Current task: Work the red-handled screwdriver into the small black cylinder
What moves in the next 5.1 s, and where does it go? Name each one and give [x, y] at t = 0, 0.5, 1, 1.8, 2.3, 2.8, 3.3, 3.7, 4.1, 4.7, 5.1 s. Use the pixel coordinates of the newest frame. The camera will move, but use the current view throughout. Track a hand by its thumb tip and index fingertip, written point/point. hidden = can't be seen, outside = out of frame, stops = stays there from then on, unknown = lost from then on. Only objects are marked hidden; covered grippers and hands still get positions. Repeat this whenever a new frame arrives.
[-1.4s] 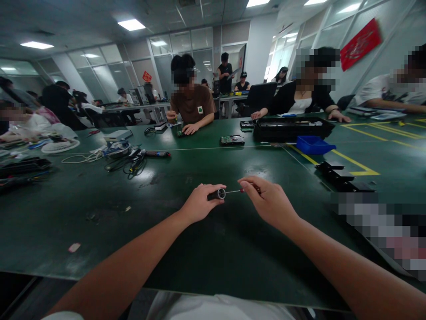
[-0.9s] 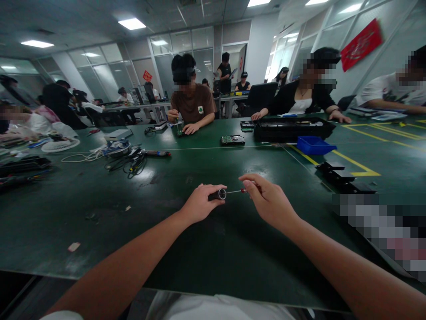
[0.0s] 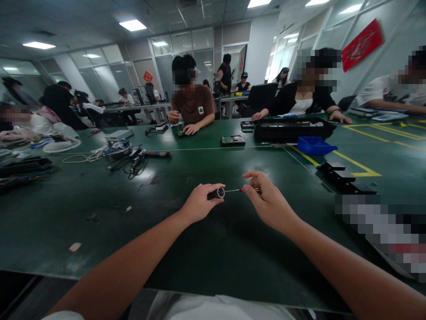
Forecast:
red-handled screwdriver: [242, 189] [240, 190] [241, 189] [242, 191] [241, 188] [243, 187] [242, 189] [243, 189] [242, 188] [248, 183] [245, 185]
right hand: [245, 186]/[242, 177] [243, 187]/[241, 180] [243, 187]/[241, 179] [247, 183]/[241, 181] [245, 185]/[242, 178] [248, 182]/[241, 180] [247, 183]/[240, 180] [248, 183]/[243, 179] [244, 184]/[242, 178] [255, 171]/[251, 179] [251, 175]/[247, 182]

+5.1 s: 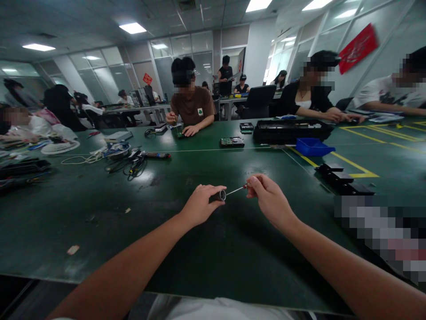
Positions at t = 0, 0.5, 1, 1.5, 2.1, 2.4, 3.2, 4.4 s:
right hand: [250, 177]/[246, 183] [249, 178]/[245, 183] [250, 175]/[246, 183] [246, 184]/[243, 186] [245, 183]/[241, 191] [244, 185]/[240, 181] [244, 183]/[240, 185] [247, 179]/[240, 183]

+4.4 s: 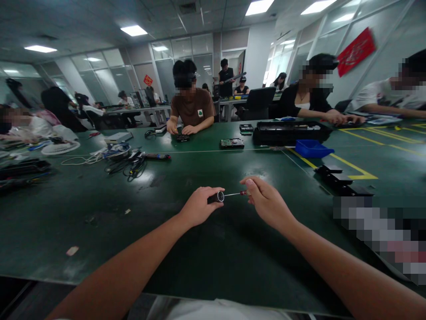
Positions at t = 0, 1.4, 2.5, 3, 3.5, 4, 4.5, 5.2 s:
right hand: [247, 181]/[240, 184] [242, 188]/[240, 180] [246, 183]/[240, 185] [246, 183]/[240, 186] [254, 176]/[252, 181] [247, 179]/[244, 183] [243, 185]/[242, 186] [246, 184]/[240, 182]

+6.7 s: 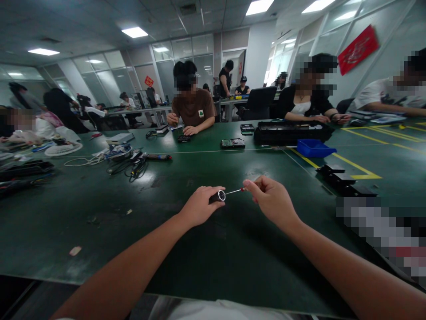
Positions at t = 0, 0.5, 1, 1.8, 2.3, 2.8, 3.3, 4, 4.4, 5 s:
right hand: [244, 182]/[249, 192] [246, 183]/[240, 186] [243, 186]/[238, 186] [247, 183]/[239, 184] [252, 176]/[248, 185] [247, 180]/[245, 187] [244, 184]/[243, 189] [246, 183]/[240, 184] [246, 184]/[243, 184] [252, 177]/[248, 182]

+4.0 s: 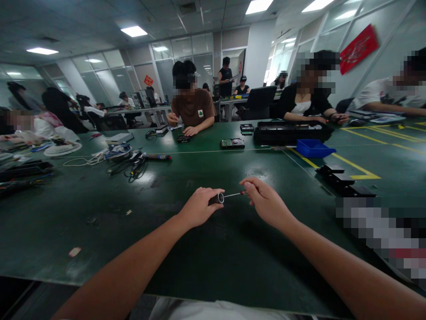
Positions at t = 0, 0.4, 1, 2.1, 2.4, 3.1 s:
right hand: [246, 184]/[239, 185] [245, 184]/[243, 184] [252, 177]/[247, 183] [247, 183]/[244, 188] [245, 185]/[242, 190] [244, 186]/[242, 190]

